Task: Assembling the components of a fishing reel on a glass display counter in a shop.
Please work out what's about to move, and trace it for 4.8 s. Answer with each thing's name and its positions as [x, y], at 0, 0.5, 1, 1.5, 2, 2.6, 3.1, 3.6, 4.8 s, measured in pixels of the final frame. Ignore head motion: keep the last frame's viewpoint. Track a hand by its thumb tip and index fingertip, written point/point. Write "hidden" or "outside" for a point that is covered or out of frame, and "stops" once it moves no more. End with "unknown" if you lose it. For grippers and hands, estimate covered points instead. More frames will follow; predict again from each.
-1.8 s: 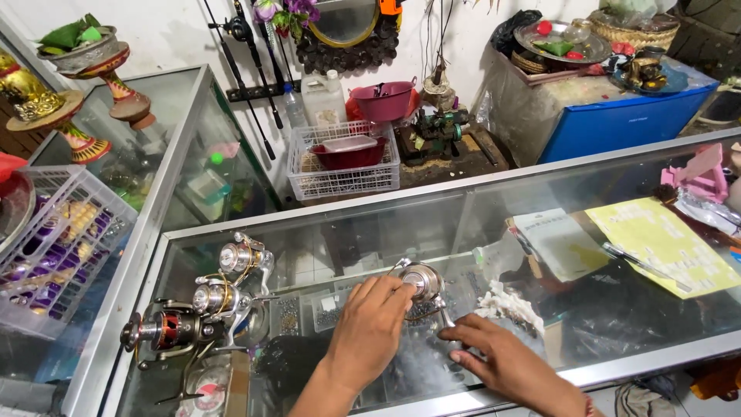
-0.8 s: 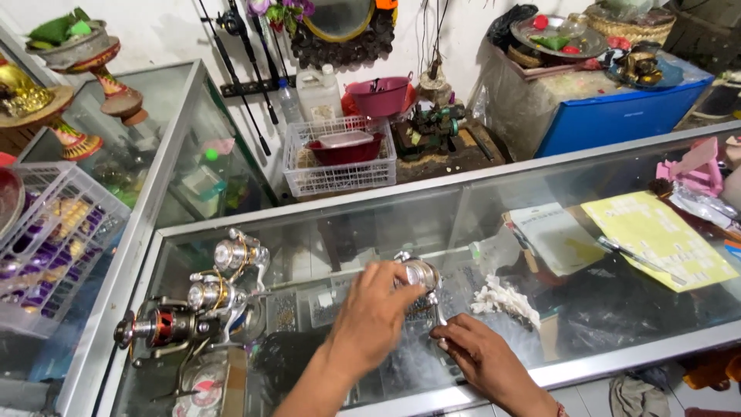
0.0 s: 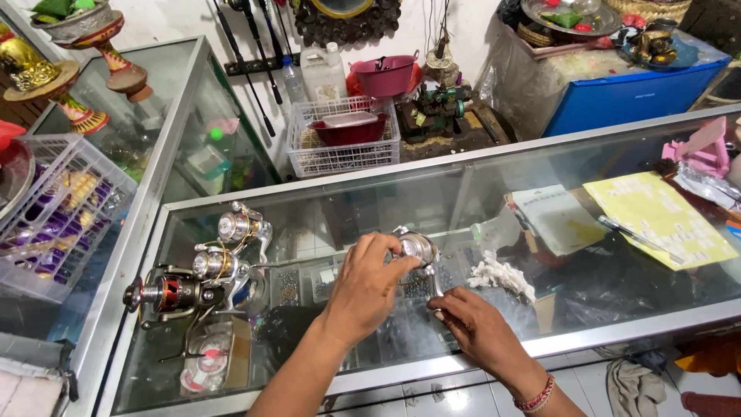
silver spinning reel body with gold bail: [421, 261] [420, 260] [419, 260] [420, 259] [421, 258] [422, 257] [428, 253] [428, 253] [446, 242]
silver reel spool: [416, 248] [415, 249] [412, 250] [411, 249] [414, 248] [416, 247] [421, 242] [421, 242] [441, 233]
small silver and black drag knob: [406, 248] [405, 248] [404, 250] [405, 249] [406, 248] [408, 247] [413, 242] [414, 241] [434, 231]
left hand: [392, 270]/[417, 259] [384, 258]/[410, 248] [376, 252]/[398, 241] [375, 251]/[396, 244] [381, 250]/[405, 238] [385, 252]/[410, 236] [402, 252]/[422, 242] [390, 256]/[419, 241] [434, 244]/[441, 222]
right hand: [439, 317]/[429, 309] [438, 316]/[427, 307] [438, 315]/[428, 309] [438, 315]/[429, 308] [439, 312]/[430, 308] [440, 312]/[432, 307] [442, 307]/[433, 303] [443, 308]/[433, 302] [456, 296]/[450, 294]

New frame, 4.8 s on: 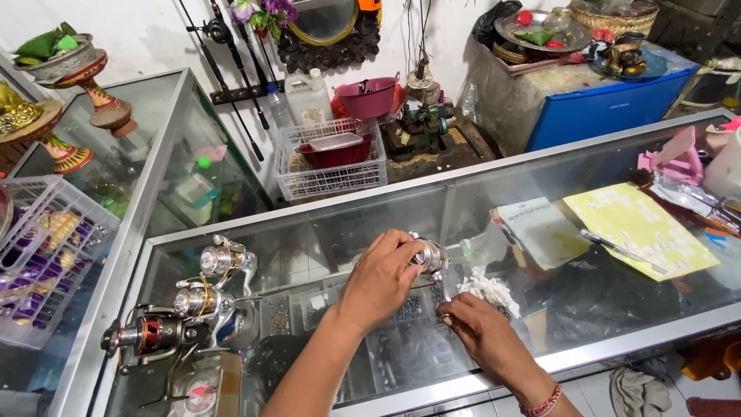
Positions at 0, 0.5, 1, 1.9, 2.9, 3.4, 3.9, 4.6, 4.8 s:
small silver and black drag knob: [418, 256] hidden hidden hidden hidden hidden [410, 249] [389, 315] [391, 313]
left hand: [419, 269]/[424, 247] [410, 252]/[415, 257] [399, 245]/[413, 253] [407, 264]/[429, 252] [407, 252]/[428, 245] [394, 258]/[409, 260] [380, 258]/[392, 262] [372, 319]/[388, 319] [384, 311]/[394, 306]

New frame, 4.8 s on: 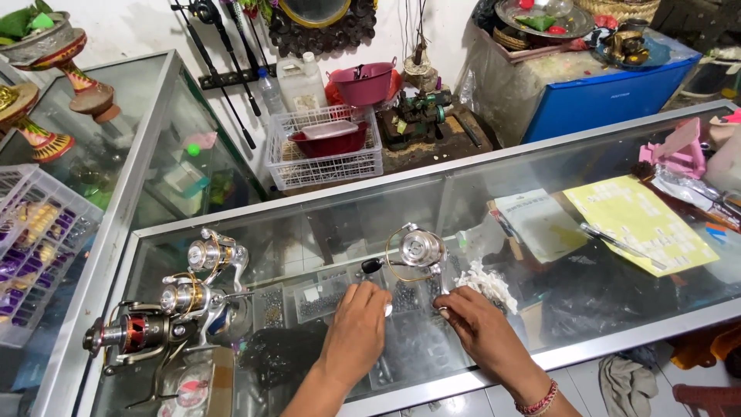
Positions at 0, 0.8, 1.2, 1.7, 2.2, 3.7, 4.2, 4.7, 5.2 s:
silver spinning reel body with gold bail: [425, 257] [433, 255] [433, 252] [466, 243] stops
silver reel spool: [419, 248] [424, 246] [421, 245] [458, 235] [462, 237] [367, 286] [390, 287] [356, 329] [351, 341]
crumpled white tissue: [489, 286] [489, 286] [489, 286] [489, 286] [489, 286] [489, 286] [506, 277] [536, 287] [481, 327]
left hand: [380, 307]/[390, 302] [418, 265]/[417, 275] [440, 275]/[441, 279] [461, 256]/[459, 218] [449, 250]/[461, 219] [352, 278]/[366, 257] [374, 282]/[378, 250] [385, 339]/[358, 278] [386, 339]/[354, 284]
right hand: [443, 313]/[436, 311] [446, 312]/[438, 314] [448, 315]/[439, 314] [477, 300]/[463, 288] [478, 297]/[466, 287] [505, 305]/[501, 291] [509, 295]/[506, 270] [548, 282]/[543, 267] [503, 306]/[492, 296]

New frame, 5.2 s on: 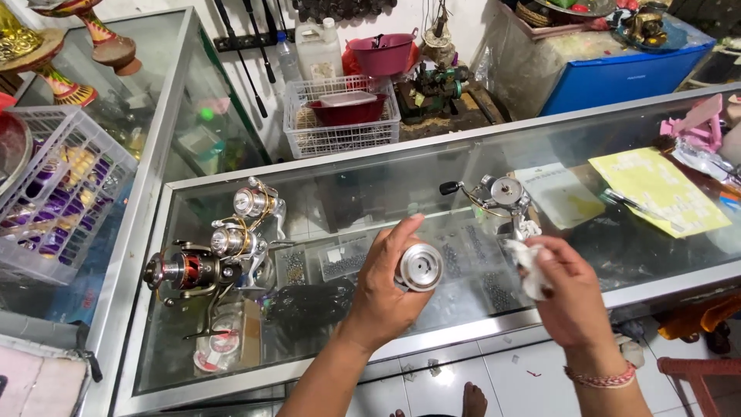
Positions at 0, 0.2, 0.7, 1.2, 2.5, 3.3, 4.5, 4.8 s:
silver reel spool: [419, 268] [430, 264] [407, 267] [405, 277] [364, 261] stops
small silver and black drag knob: hidden hidden hidden hidden [417, 261] [438, 275] [431, 297] [436, 291]
crumpled white tissue: [528, 266] [468, 243] [435, 276] [495, 287] [474, 248] [474, 248] [474, 264] [494, 292]
left hand: [439, 275]/[418, 221] [448, 265]/[429, 212] [437, 277]/[386, 202] [428, 277]/[415, 262] [384, 279]/[368, 244] [428, 286]/[424, 262] [427, 306]/[414, 304] [435, 298]/[425, 293]
right hand: [537, 257]/[526, 248] [479, 259]/[479, 251] [449, 304]/[435, 293] [491, 289]/[487, 281] [418, 271]/[412, 256] [447, 268]/[438, 261] [474, 270]/[470, 258] [485, 293]/[498, 291]

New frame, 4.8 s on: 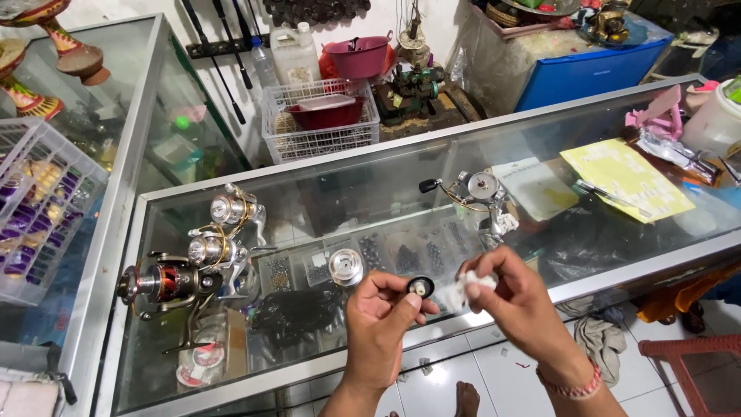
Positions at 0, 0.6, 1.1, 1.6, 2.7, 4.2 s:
small silver and black drag knob: [419, 288] [434, 299] [436, 306] [432, 298] [422, 312] [431, 289]
crumpled white tissue: [476, 286] [452, 293] [457, 299] [460, 328] [542, 259] [556, 230]
left hand: [418, 295]/[409, 291] [433, 311]/[435, 290] [435, 318]/[436, 300] [442, 319]/[437, 288] [411, 329]/[424, 294] [435, 301]/[432, 283]
right hand: [466, 287]/[479, 285] [453, 295]/[448, 284] [455, 301]/[452, 283] [452, 328]/[437, 307] [546, 276]/[537, 250] [546, 244]/[560, 223]

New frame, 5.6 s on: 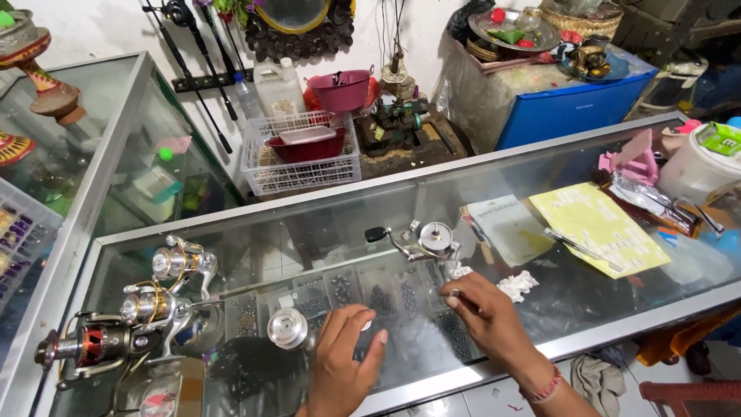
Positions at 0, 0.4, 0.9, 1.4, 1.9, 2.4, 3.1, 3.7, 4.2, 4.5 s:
silver spinning reel body with gold bail: [434, 241] [397, 293] [402, 313] [397, 327] [379, 339] [365, 342] [283, 264] [283, 261] stops
left hand: [381, 332]/[374, 315] [405, 320]/[385, 268] [409, 316]/[406, 294] [403, 340]/[397, 296] [401, 348]/[390, 309] [381, 344]/[367, 303] [255, 249]/[283, 234] [260, 230]/[288, 236] [266, 231]/[289, 239] [268, 230]/[293, 235]
right hand: [446, 301]/[440, 295] [444, 368]/[436, 370] [446, 312]/[446, 300] [454, 298]/[446, 291] [406, 343]/[396, 330] [405, 329]/[398, 317] [382, 284]/[377, 281] [383, 286]/[374, 287] [382, 287]/[377, 288] [380, 285]/[375, 280]

